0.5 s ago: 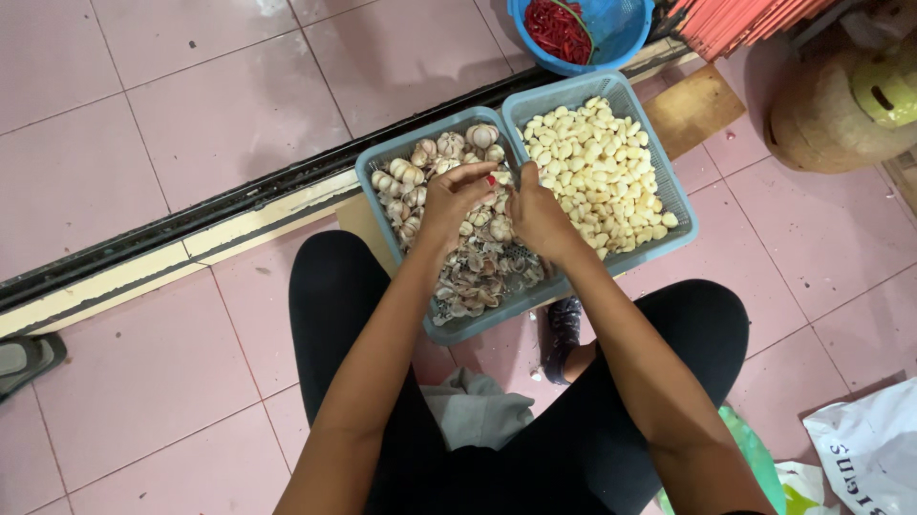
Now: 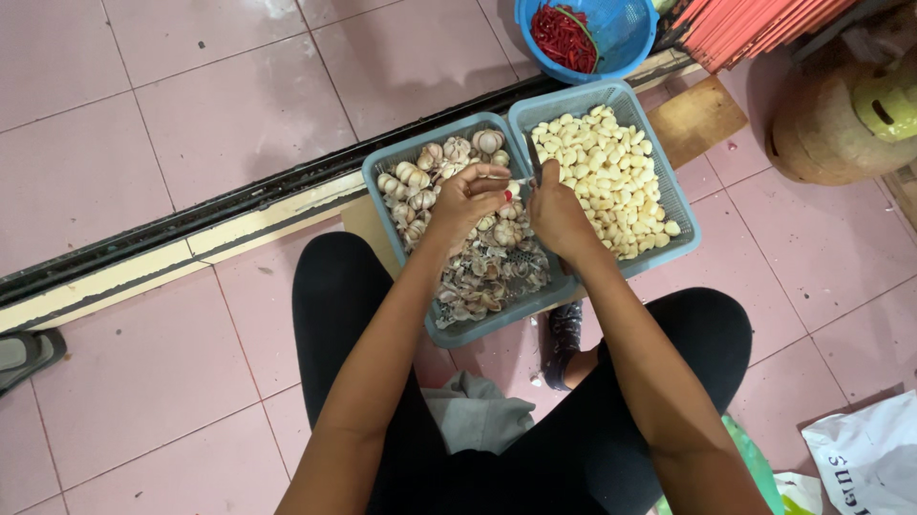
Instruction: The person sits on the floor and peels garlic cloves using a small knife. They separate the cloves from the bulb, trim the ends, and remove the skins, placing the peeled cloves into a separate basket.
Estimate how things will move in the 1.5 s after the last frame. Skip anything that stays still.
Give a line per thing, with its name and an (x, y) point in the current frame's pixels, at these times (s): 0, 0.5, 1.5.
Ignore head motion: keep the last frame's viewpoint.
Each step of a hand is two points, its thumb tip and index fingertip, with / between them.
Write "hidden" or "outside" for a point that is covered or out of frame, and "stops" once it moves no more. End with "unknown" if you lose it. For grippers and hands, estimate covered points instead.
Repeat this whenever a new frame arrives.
right hand: (534, 192)/(546, 181) (517, 195)/(520, 191) (522, 186)/(526, 181)

